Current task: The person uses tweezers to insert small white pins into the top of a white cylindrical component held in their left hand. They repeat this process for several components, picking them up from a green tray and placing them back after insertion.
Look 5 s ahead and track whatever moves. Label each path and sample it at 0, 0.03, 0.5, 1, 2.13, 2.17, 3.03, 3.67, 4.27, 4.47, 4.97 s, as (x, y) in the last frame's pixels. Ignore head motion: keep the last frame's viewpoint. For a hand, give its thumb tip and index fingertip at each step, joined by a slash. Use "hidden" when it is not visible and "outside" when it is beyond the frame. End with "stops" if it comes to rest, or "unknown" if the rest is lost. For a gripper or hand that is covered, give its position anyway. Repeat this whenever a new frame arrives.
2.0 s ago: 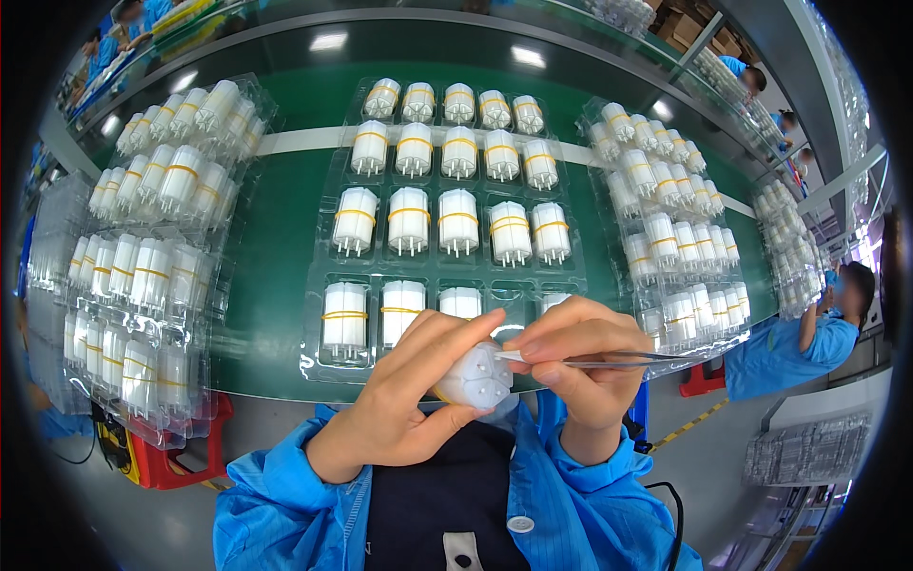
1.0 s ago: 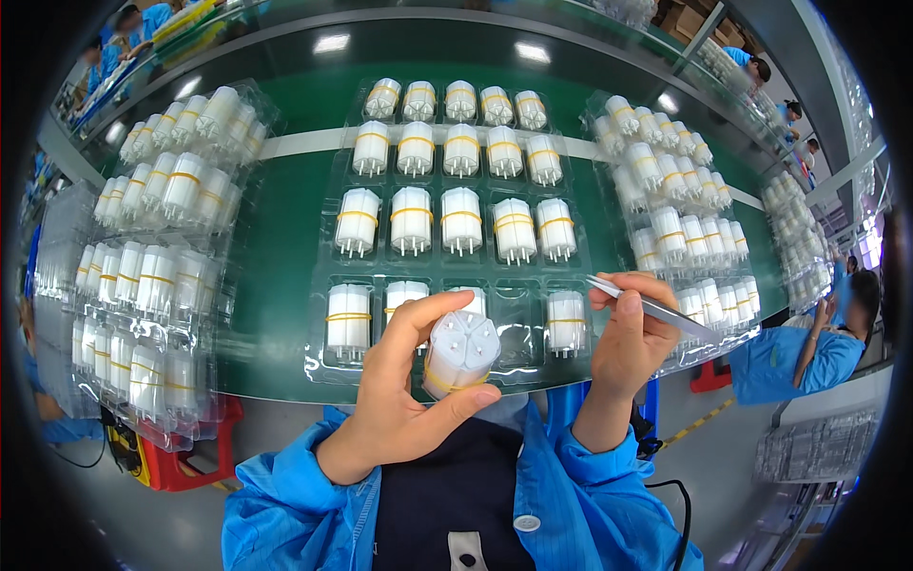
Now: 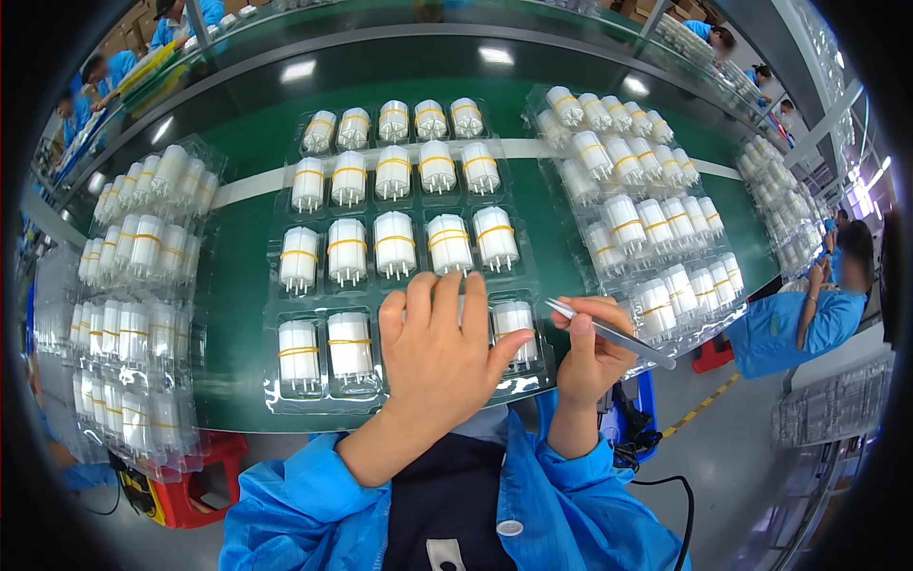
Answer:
metal tweezers with white tips: (611, 333) (610, 333) (627, 333) (494, 382) (439, 386) (437, 385) (430, 377) (440, 357) (440, 344) (447, 350) (439, 368)
rubber-banded white pinned component bundle: (429, 337) (430, 335) (445, 316) stops
rubber-banded white pinned component bundle: (515, 327) (515, 327) (532, 371) (362, 372) (367, 358) (367, 358) (363, 357) (366, 356) (365, 354) (367, 355) (358, 359)
left hand: (516, 339)/(478, 283) (521, 340)/(485, 284) (531, 392)/(538, 350) (397, 386)/(355, 319) (386, 389)/(358, 312) (386, 389)/(358, 312) (384, 385)/(352, 303) (385, 378)/(354, 305) (385, 376)/(359, 307) (386, 377)/(361, 309) (388, 370)/(349, 309)
right hand: (575, 314)/(577, 302) (578, 313)/(578, 301) (607, 312)/(604, 283) (494, 415)/(465, 340) (384, 389)/(368, 366) (384, 388)/(368, 366) (377, 391)/(364, 369) (381, 369)/(370, 353) (388, 360)/(376, 346) (383, 364)/(376, 348) (381, 376)/(373, 353)

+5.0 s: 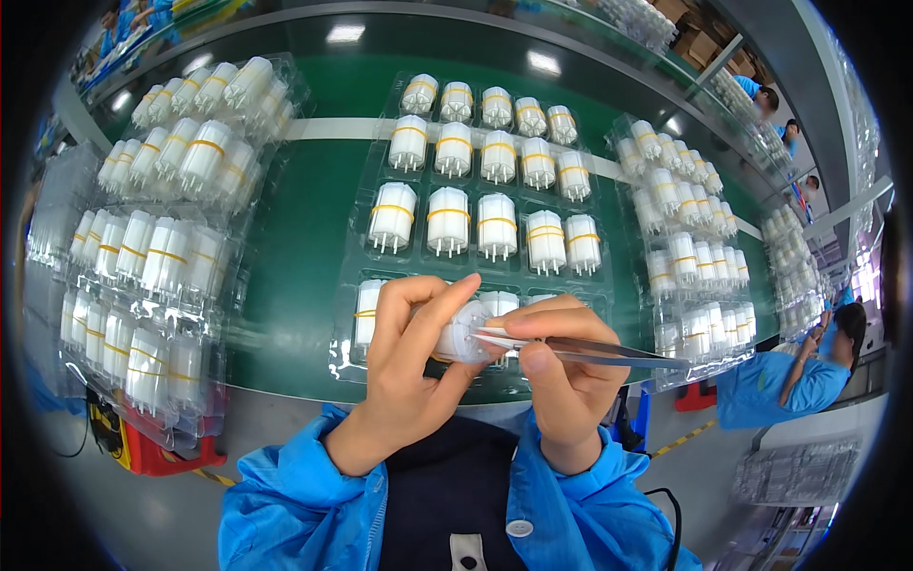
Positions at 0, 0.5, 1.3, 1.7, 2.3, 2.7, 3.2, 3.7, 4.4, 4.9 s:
metal tweezers with white tips: (582, 350) (578, 347) (576, 355) (588, 348) (581, 346) (581, 347) (584, 370) (582, 355) stops
left hand: (480, 348)/(476, 280) (479, 346)/(474, 291) (475, 354)/(480, 289) (481, 363)/(483, 293) (487, 371)/(485, 294) (486, 368)/(488, 300) (491, 371)/(463, 289) (465, 352)/(469, 285) (470, 354)/(476, 284) (468, 357)/(480, 288)
right hand: (515, 352)/(514, 328) (509, 345)/(506, 325) (502, 353)/(501, 338) (515, 362)/(515, 333) (507, 352)/(506, 328) (503, 346)/(499, 328) (514, 374)/(516, 336) (513, 353)/(512, 330) (509, 354)/(508, 331) (504, 355)/(505, 334)

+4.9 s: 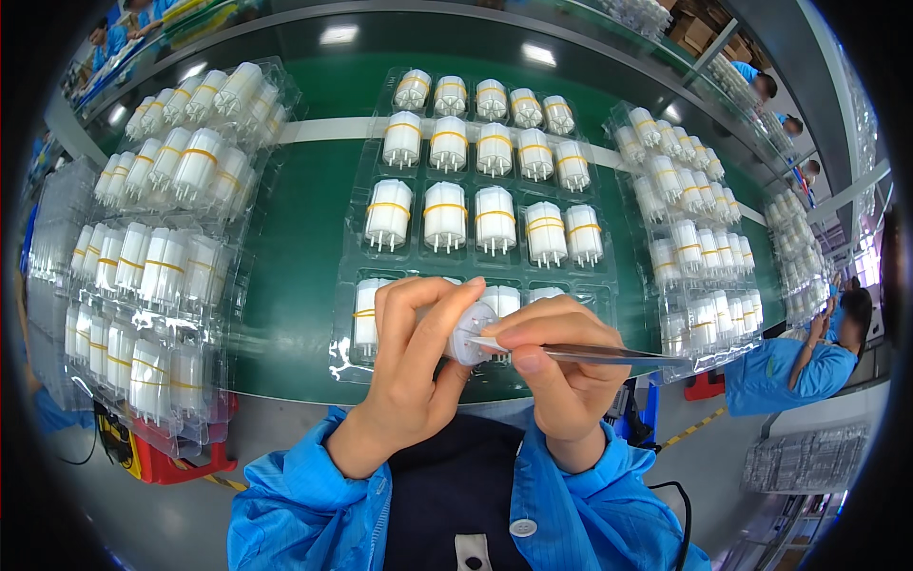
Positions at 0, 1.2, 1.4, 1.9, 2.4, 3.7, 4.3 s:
metal tweezers with white tips: (582, 353) (591, 351) (592, 344) (611, 347) (574, 351) (581, 354) (601, 343)
rubber-banded white pinned component bundle: (471, 333) (476, 346) (476, 346) (479, 352) (459, 332) (471, 337) (466, 336)
left hand: (470, 355)/(479, 284) (476, 376)/(486, 291) (474, 377)/(488, 296) (468, 364)/(489, 303) (468, 343)/(466, 282) (468, 347)/(480, 289) (478, 359)/(480, 286)
right hand: (504, 352)/(505, 331) (514, 360)/(513, 338) (515, 350)/(516, 333) (529, 367)/(529, 339) (503, 351)/(506, 323) (509, 351)/(509, 334) (533, 356)/(531, 329)

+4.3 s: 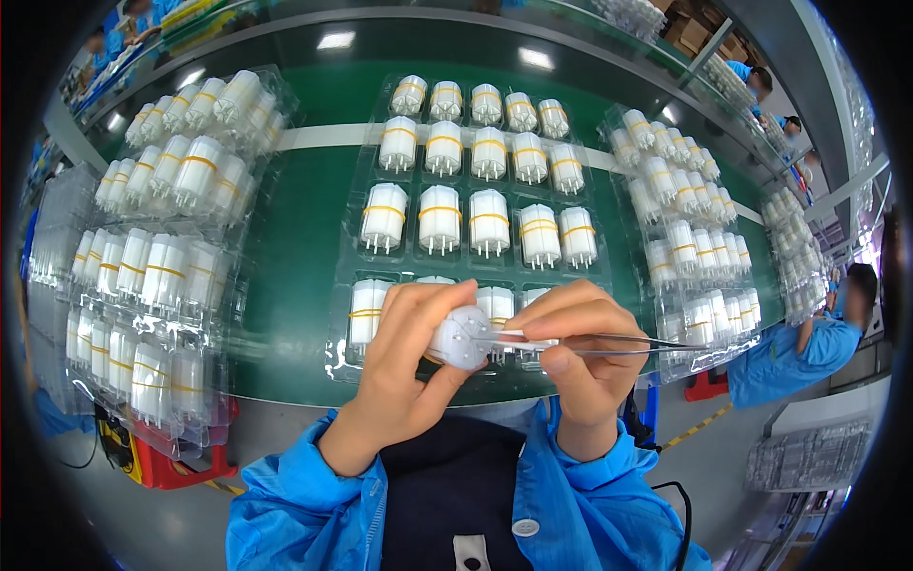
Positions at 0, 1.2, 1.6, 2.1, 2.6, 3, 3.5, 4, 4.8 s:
metal tweezers with white tips: (593, 343) (584, 362) (577, 379) (580, 348) (573, 348) (574, 346) (578, 368) (579, 348) (584, 336)
left hand: (474, 361)/(475, 289) (470, 360)/(482, 299) (477, 365)/(439, 284) (460, 350)/(468, 288) (461, 348)/(468, 288) (465, 350)/(470, 288) (461, 350)/(471, 285) (467, 366)/(472, 288) (470, 365)/(471, 296)
right hand: (527, 357)/(524, 330) (499, 340)/(492, 326) (502, 384)/(506, 348) (513, 346)/(511, 326) (504, 350)/(503, 327) (508, 349)/(505, 327) (485, 348)/(487, 331) (506, 357)/(508, 328) (514, 339)/(512, 318)

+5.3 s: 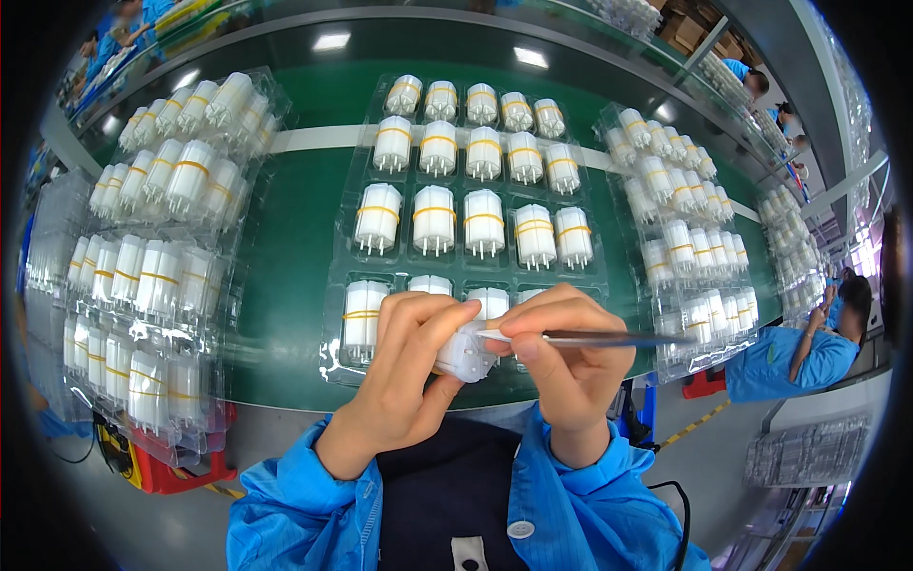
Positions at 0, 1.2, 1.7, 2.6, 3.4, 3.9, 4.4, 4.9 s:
metal tweezers with white tips: (585, 338) (611, 336) (680, 311) (657, 339) (577, 361) (566, 353) stops
rubber-banded white pinned component bundle: (466, 351) (446, 341) (591, 311) (584, 301) stops
rubber-banded white pinned component bundle: (378, 217) (378, 217) (378, 217) (384, 213) (456, 339) stops
left hand: (456, 368)/(475, 302) (459, 360)/(441, 284) (608, 332)/(587, 295) (388, 244)/(374, 198) (455, 355)/(456, 293) (453, 354)/(454, 288) (452, 356)/(453, 290) (453, 362)/(459, 290)
right hand: (501, 341)/(503, 321) (575, 347)/(564, 314) (669, 293)/(662, 279) (637, 322)/(631, 306) (496, 369)/(497, 343) (493, 361)/(492, 338) (495, 359)/(492, 337) (492, 360)/(487, 343)

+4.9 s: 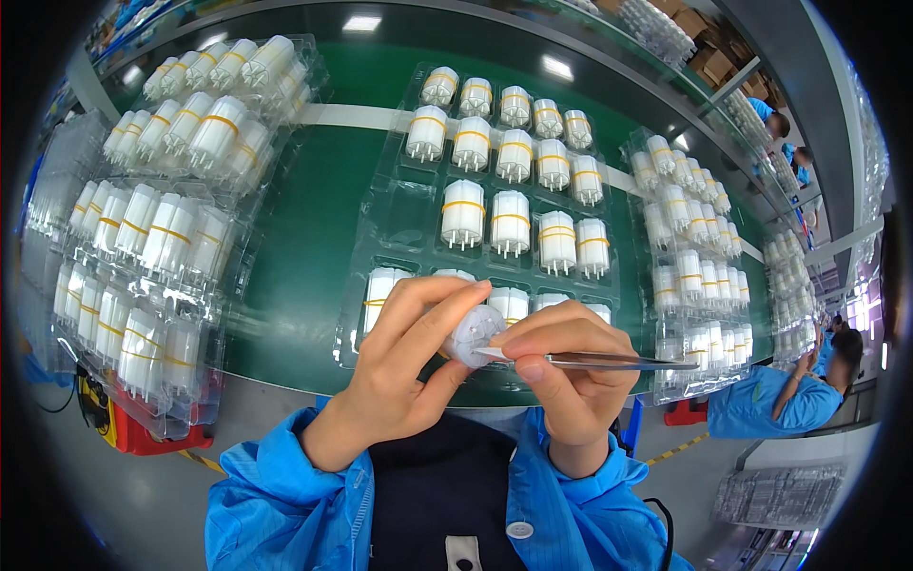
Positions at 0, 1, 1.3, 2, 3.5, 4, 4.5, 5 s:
metal tweezers with white tips: (585, 361) (585, 376) (588, 371) (589, 358) (587, 352) (585, 351) (584, 359) (571, 387)
rubber-banded white pinned component bundle: (474, 335) (475, 353) (477, 357) (475, 355) (473, 330) stops
left hand: (464, 359)/(486, 288) (473, 391)/(499, 302) (474, 397)/(500, 307) (472, 394)/(498, 304) (478, 355)/(482, 281) (477, 357)/(483, 280) (477, 360)/(486, 278) (478, 364)/(490, 275)
right hand: (512, 361)/(511, 344) (509, 386)/(512, 354) (517, 388)/(519, 353) (514, 361)/(513, 341) (519, 350)/(518, 329) (519, 349)/(520, 326) (515, 358)/(515, 337) (497, 372)/(501, 351)

